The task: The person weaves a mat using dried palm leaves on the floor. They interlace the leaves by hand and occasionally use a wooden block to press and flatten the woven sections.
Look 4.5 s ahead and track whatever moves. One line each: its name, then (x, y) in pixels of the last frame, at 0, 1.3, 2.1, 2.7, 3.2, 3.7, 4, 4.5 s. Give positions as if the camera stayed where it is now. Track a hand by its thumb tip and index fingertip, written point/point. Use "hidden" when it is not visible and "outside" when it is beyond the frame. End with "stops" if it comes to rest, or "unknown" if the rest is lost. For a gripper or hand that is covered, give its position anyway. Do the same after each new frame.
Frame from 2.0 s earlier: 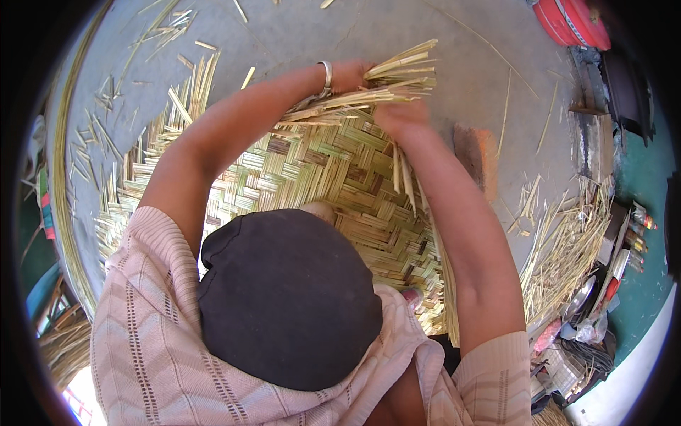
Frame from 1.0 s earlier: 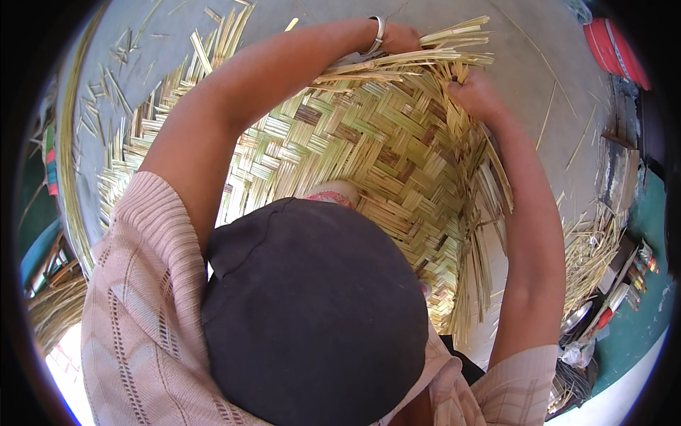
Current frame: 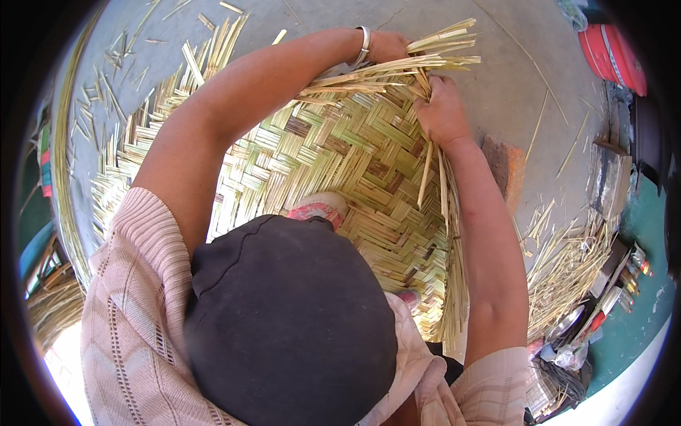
woven palm leaf mat: (314, 165) (309, 171) (323, 169) (324, 173) (321, 177) (331, 177) (339, 180) (331, 179)
left hand: (411, 74)/(415, 67) (416, 88)/(427, 81) (415, 82)/(422, 78) (418, 84)/(427, 75) (411, 89)/(425, 84) (403, 117)/(417, 108) (403, 128)/(414, 113) (405, 153)/(422, 117)
right hand: (420, 94)/(425, 80) (378, 100)/(397, 76) (413, 96)/(417, 82) (437, 88)/(435, 89) (453, 96)/(445, 93) (451, 87)/(444, 94) (417, 98)/(425, 94) (417, 104)/(421, 91)

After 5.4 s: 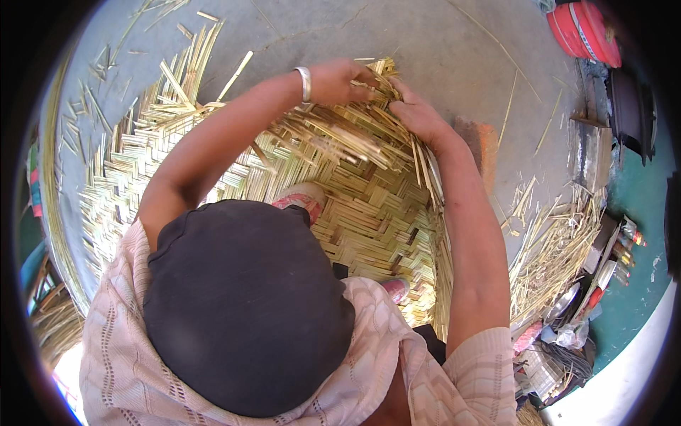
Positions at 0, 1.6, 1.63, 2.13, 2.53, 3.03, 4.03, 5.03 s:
left hand: (371, 105)/(376, 89) (372, 110)/(384, 96) (372, 108)/(382, 96) (376, 83)/(370, 71) (361, 118)/(378, 83) (334, 114)/(372, 80) (368, 106)/(379, 86) (362, 64)/(362, 74)
right hand: (393, 104)/(391, 78) (393, 102)/(385, 78) (392, 102)/(384, 77) (391, 106)/(379, 77) (375, 99)/(374, 69) (372, 105)/(378, 69) (375, 100)/(386, 66) (388, 95)/(385, 75)

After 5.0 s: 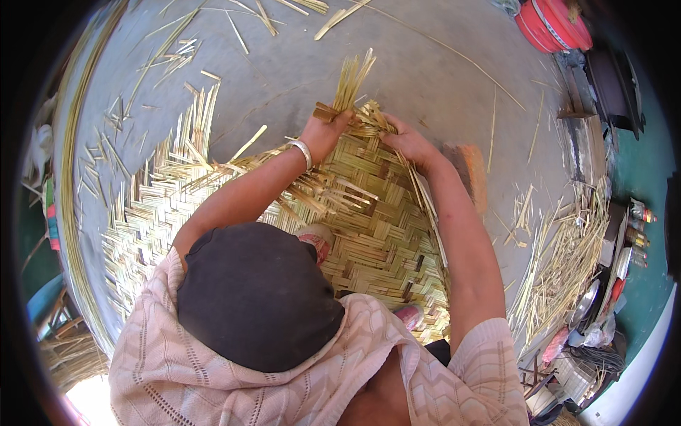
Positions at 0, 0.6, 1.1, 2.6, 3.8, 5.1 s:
woven palm leaf mat: (309, 202) (304, 202) (301, 200) (293, 212) stops
left hand: (350, 110)/(352, 119) (350, 108)/(351, 115) (351, 106)/(352, 110) (362, 126)/(359, 122) (360, 135)/(358, 125) (361, 159)/(368, 134)
right hand: (378, 135)/(373, 117) (382, 138)/(377, 120) (370, 144)/(366, 129) (341, 175)/(355, 144) (349, 168)/(361, 141) (343, 188)/(363, 157)

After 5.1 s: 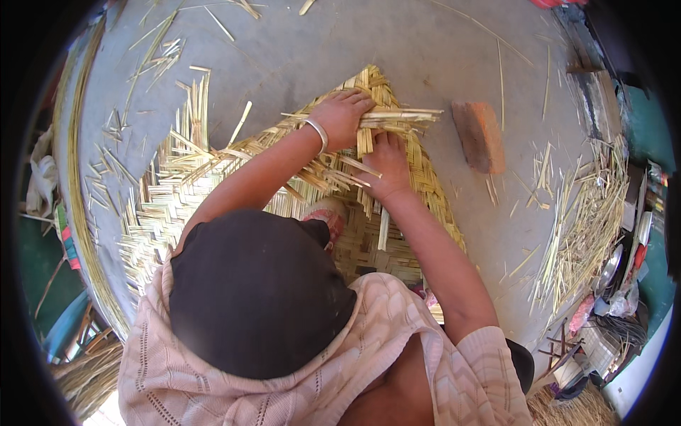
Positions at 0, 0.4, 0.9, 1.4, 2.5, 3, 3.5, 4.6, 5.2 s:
woven palm leaf mat: (303, 190) (300, 193) (300, 190) (303, 193) (298, 202) (306, 205) (308, 199) (305, 193) (317, 190)
left hand: (367, 127)/(371, 100) (353, 120)/(378, 102) (361, 112)/(374, 102) (358, 120)/(371, 114) (352, 180)/(371, 136) (347, 128)/(355, 110) (343, 118)/(353, 98) (339, 118)/(356, 95) (357, 121)/(356, 97)
right hand: (351, 159)/(368, 124) (370, 157)/(376, 125) (384, 152)/(376, 124) (392, 144)/(376, 122) (369, 160)/(380, 125) (362, 159)/(369, 129) (366, 130)/(376, 107) (375, 179)/(379, 152) (385, 199)/(392, 167)

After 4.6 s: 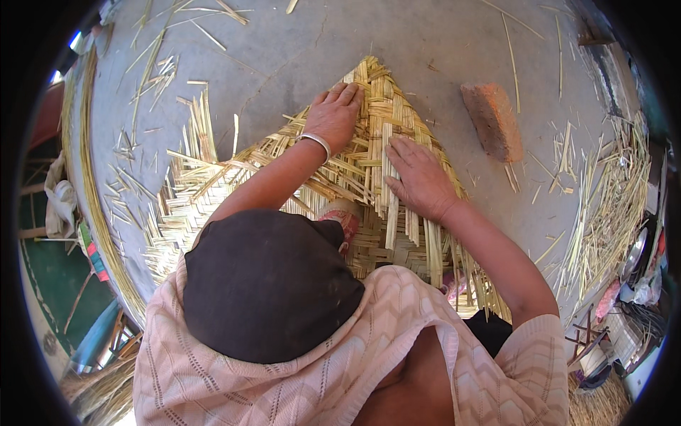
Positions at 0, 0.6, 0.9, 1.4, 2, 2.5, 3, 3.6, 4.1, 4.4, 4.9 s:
woven palm leaf mat: (317, 194) (330, 189) (337, 189) (344, 192) (336, 192) (339, 195) (338, 196) (334, 196) (335, 194) (336, 193) (234, 208)
reddish-brown brick block: (492, 121) (492, 121) (492, 121) (492, 121) outside (357, 60) (325, 96) (346, 66) (346, 87) (382, 62) (398, 90)
left hand: (345, 114)/(359, 88) (364, 115)/(360, 90) (374, 140)/(379, 112) (379, 173)/(398, 160) (384, 171)/(399, 160) (387, 171)/(403, 160) (390, 170)/(405, 159) (385, 170)/(403, 160) (382, 169)/(401, 159) (382, 168)/(402, 159) (389, 167)/(400, 158)
right hand: (388, 175)/(389, 146) (400, 193)/(405, 159) (396, 198)/(402, 164) (472, 142)/(488, 107) (440, 36)/outside (373, 87)/(380, 26) (355, 112)/(330, 69) (360, 87)/(360, 38) (369, 107)/(355, 55) (398, 93)/(404, 32) (403, 115)/(416, 66)

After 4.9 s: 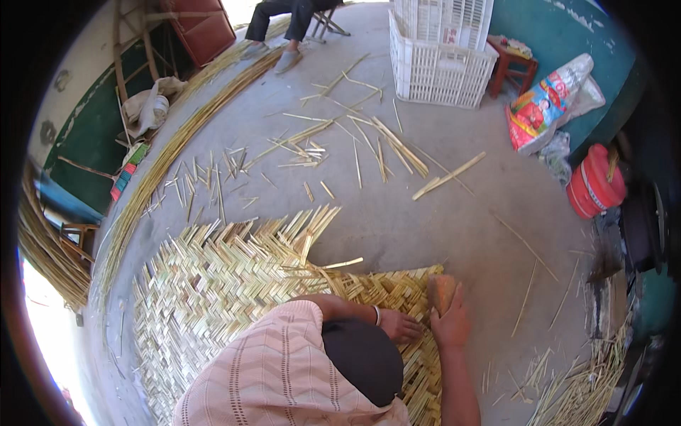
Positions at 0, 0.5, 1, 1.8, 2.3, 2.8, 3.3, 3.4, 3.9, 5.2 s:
woven palm leaf mat: (277, 290) (279, 286) (284, 283) (283, 283) (282, 282) (281, 282) (282, 282) (283, 282) (283, 281) (368, 344)
reddish-brown brick block: (443, 294) (439, 294) (437, 294) (437, 293) (437, 294) (437, 293) (436, 293) (436, 293) (436, 294) (461, 366)
left hand: (402, 341)/(413, 339) (400, 340)/(414, 338) (400, 341)/(415, 339) (399, 340)/(414, 339) (400, 340)/(414, 339) (399, 341)/(414, 339) (399, 339)/(413, 338) (399, 339)/(414, 338) (399, 339)/(416, 338) (389, 332)/(407, 332)
right hand: (435, 311)/(462, 284) (429, 313)/(458, 286) (429, 313)/(456, 287) (429, 313)/(456, 287) (429, 313)/(456, 287) (428, 313)/(456, 287) (428, 311)/(456, 286) (429, 312)/(457, 286) (428, 311)/(456, 287) (457, 380)/(482, 357)

